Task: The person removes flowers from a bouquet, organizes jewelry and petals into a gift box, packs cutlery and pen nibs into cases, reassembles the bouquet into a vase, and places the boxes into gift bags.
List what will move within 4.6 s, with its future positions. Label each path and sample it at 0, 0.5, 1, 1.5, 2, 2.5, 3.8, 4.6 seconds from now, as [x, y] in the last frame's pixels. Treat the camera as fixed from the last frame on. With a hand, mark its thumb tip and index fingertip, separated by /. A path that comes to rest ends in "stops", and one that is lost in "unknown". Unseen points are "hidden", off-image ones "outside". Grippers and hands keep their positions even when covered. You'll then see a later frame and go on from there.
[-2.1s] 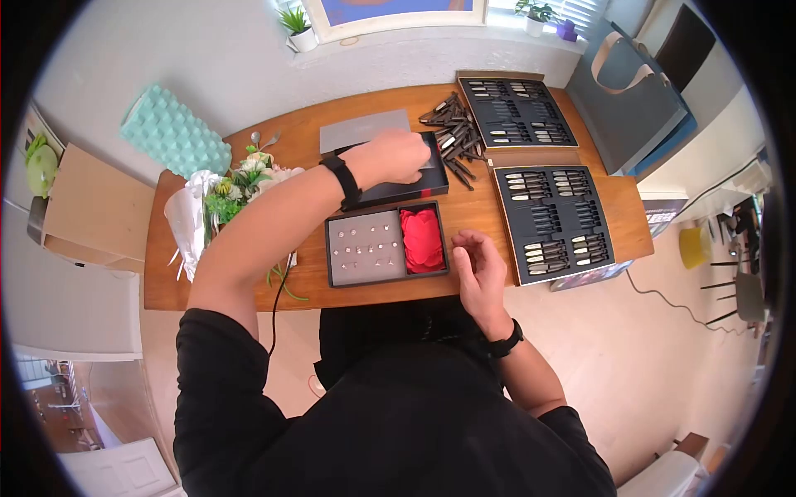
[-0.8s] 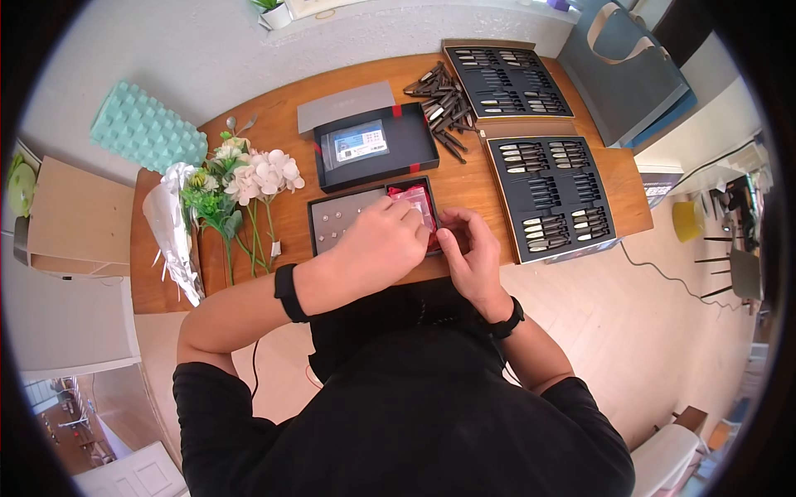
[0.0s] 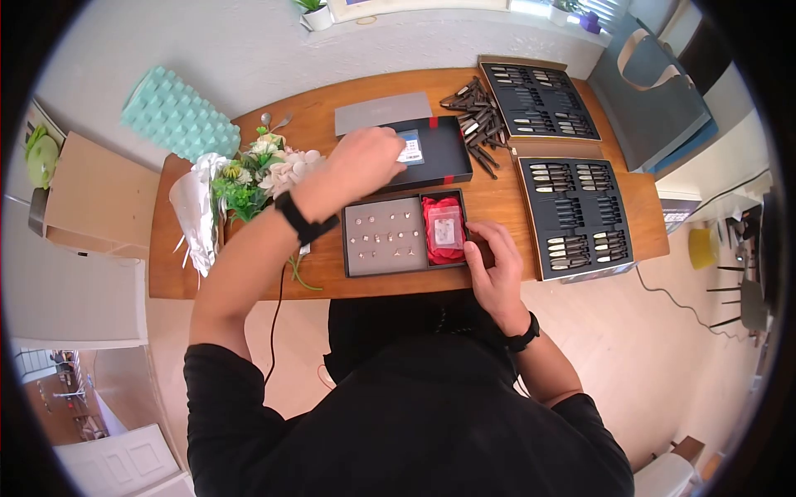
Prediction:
certificate card in clear sleeve: [408, 148] [402, 151] [390, 161] [376, 201] [380, 217] [382, 218] stops
left hand: [402, 171]/[395, 157] [387, 164]/[383, 153] [386, 168]/[389, 144] [376, 180]/[379, 176] [379, 198]/[376, 194] [377, 193]/[373, 186] [366, 181]/[366, 174] [366, 158]/[362, 149]

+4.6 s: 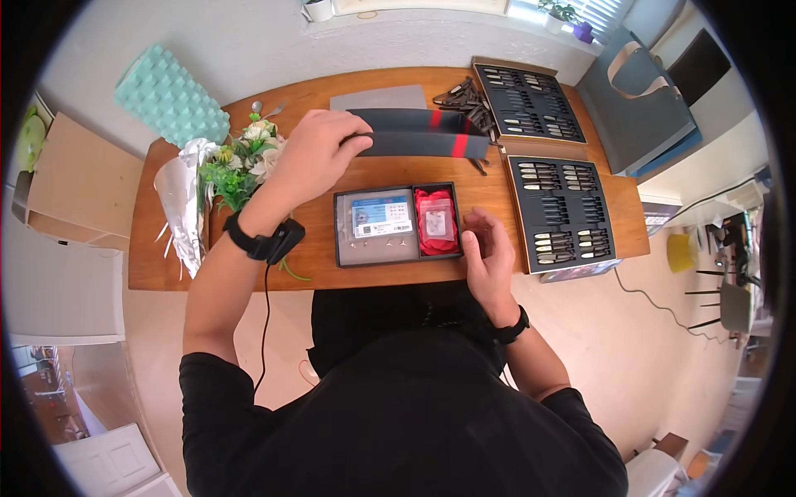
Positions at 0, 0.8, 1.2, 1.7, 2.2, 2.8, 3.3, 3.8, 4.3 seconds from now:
black gift box lid with red ribbon: [414, 133] [409, 255] [394, 220] [395, 222] [394, 224] [396, 224] [403, 204] [399, 185] [389, 215]
left hand: [366, 146]/[361, 137] [355, 289]/[338, 240] [347, 229]/[339, 220] [357, 232]/[339, 233] [357, 233]/[332, 245] [363, 268]/[345, 224] [343, 199]/[338, 173] [393, 227]/[407, 153] [377, 136]/[378, 94]
right hand: [463, 234]/[473, 212] [469, 263]/[473, 232] [451, 205]/[462, 177] [451, 209]/[454, 180] [450, 210]/[459, 181] [454, 215]/[463, 180] [453, 253]/[469, 221] [382, 281]/[373, 237] [410, 272]/[405, 234]

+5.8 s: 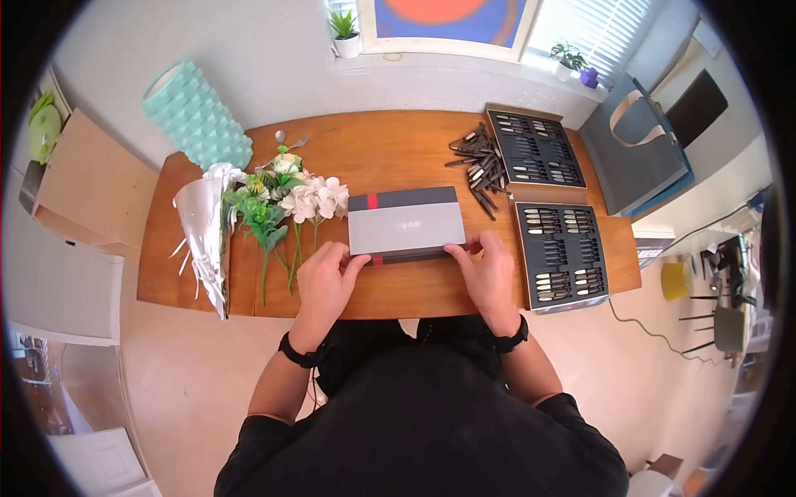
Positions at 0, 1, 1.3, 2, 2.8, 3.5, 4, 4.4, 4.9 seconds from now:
gray cutlery case: [405, 229] [405, 212] stops
small silver fork: [298, 143] [298, 143] [299, 146] [334, 169] [407, 220] [419, 217] stops
small silver spoon: [280, 138] [280, 138] [291, 137] [386, 115] [484, 225] [492, 250] [487, 255] [480, 257] [479, 259]
left hand: [369, 256]/[348, 260] [289, 136]/[273, 137] [286, 161]/[275, 156] [340, 136]/[347, 128] [388, 227]/[389, 220] [392, 227]/[402, 217] [396, 232]/[395, 227] [394, 237]/[397, 230] [399, 228]/[400, 225]
right hand: [448, 247]/[470, 245] [437, 236]/[445, 209] [437, 237]/[446, 209] [456, 231]/[464, 207] [529, 227]/[522, 223] [539, 247]/[531, 244] [531, 251]/[523, 249] [525, 250]/[518, 248] [523, 252]/[515, 249]

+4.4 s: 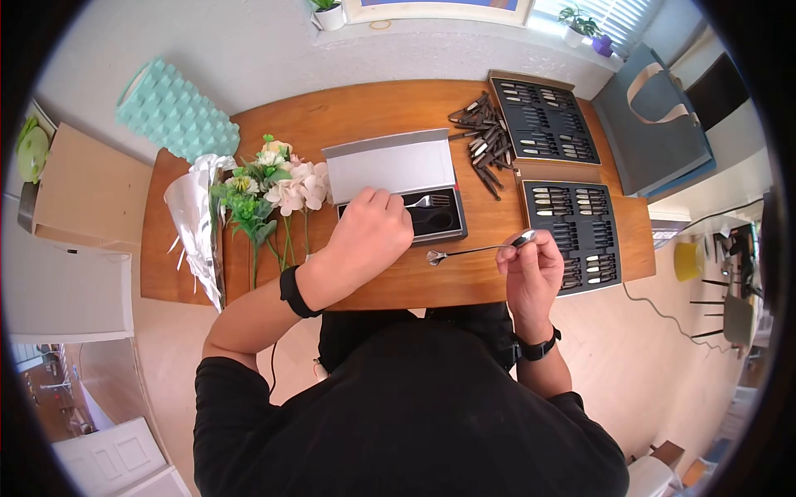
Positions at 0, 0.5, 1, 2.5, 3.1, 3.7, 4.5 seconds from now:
small silver fork: [413, 204] [416, 204] [412, 204] [397, 209] [397, 209] [397, 209] hidden
small silver spoon: [479, 250] [478, 251] [476, 253] [442, 251] [405, 224] [404, 226] hidden
left hand: [385, 225]/[387, 218] [389, 216]/[389, 213] [397, 210]/[395, 204] [403, 268]/[412, 248] [365, 234]/[380, 217] [377, 249]/[380, 232] [358, 232]/[345, 185]
right hand: [531, 243]/[522, 240] [528, 245]/[519, 240] [525, 247]/[517, 242] [490, 247]/[480, 237] [455, 218]/[458, 204] [442, 229]/[445, 222] [448, 260]/[477, 203]

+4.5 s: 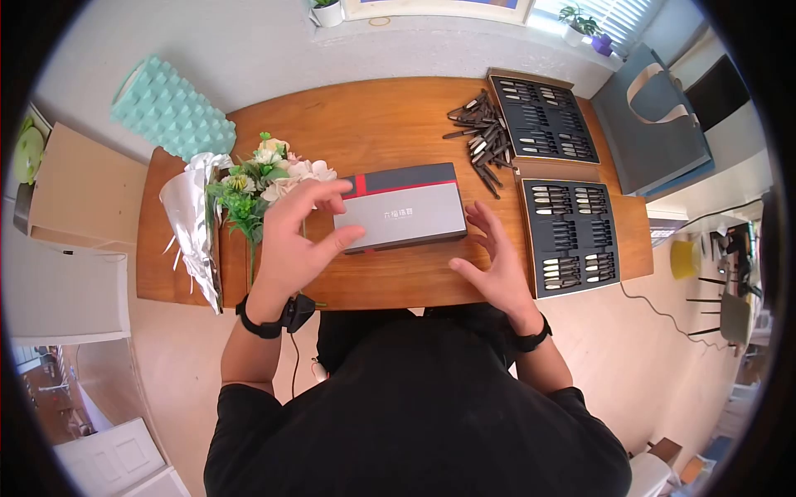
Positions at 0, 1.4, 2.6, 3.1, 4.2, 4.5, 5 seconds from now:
black gift box lid with red ribbon: [399, 181] [379, 138] [380, 107] stops
gray cutlery case: [399, 215] [372, 113] [373, 75] [374, 68] stops
open pen nib case with black trays: [558, 171] [558, 171] [558, 171] [558, 171] [549, 181] [528, 197] [515, 190]
left hand: [358, 232]/[345, 184] [350, 136]/[327, 111] [361, 94]/[329, 76] [360, 87]/[328, 70] [517, 319]/[525, 308] [452, 316]/[463, 299] [496, 333]/[509, 320]
right hand: [448, 260]/[477, 201] [398, 129]/[425, 112] [397, 82]/[420, 85] [395, 77]/[420, 80] [582, 261]/[596, 271] [539, 288]/[555, 299] [584, 147]/[592, 145]

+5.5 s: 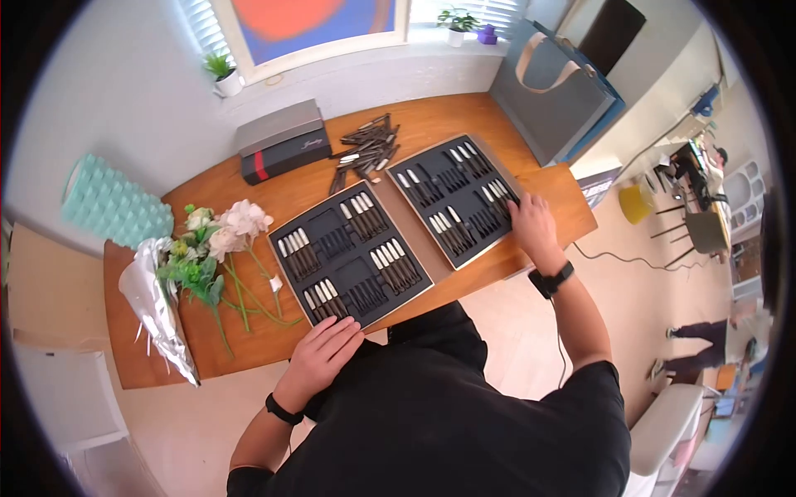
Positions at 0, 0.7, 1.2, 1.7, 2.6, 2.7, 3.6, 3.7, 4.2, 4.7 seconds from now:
open pen nib case with black trays: [410, 227] [397, 242] stops
bunch of black pen nibs: [368, 148] [368, 148] [357, 149] [365, 145] [376, 109] [382, 110] [382, 233] [384, 231] [362, 258] [370, 245]
single black pen nib: hidden hidden hidden hidden hidden hidden [321, 272] [267, 270] [343, 278] [339, 243]
left hand: [350, 347]/[360, 336] [336, 338]/[335, 332] [335, 338]/[331, 329] [335, 339]/[330, 329] [335, 340]/[331, 334] [335, 341]/[330, 335] [304, 277]/[302, 272] [277, 269]/[274, 262] [328, 280]/[328, 271] [307, 251]/[299, 240]
right hand: [511, 203]/[523, 202] [431, 191]/[433, 163] [353, 168]/[348, 136] [368, 150]/[361, 138] [372, 118]/[384, 112] [374, 116]/[387, 118] [363, 232]/[364, 246] [368, 227]/[367, 240] [348, 261]/[346, 268] [355, 244]/[353, 254]

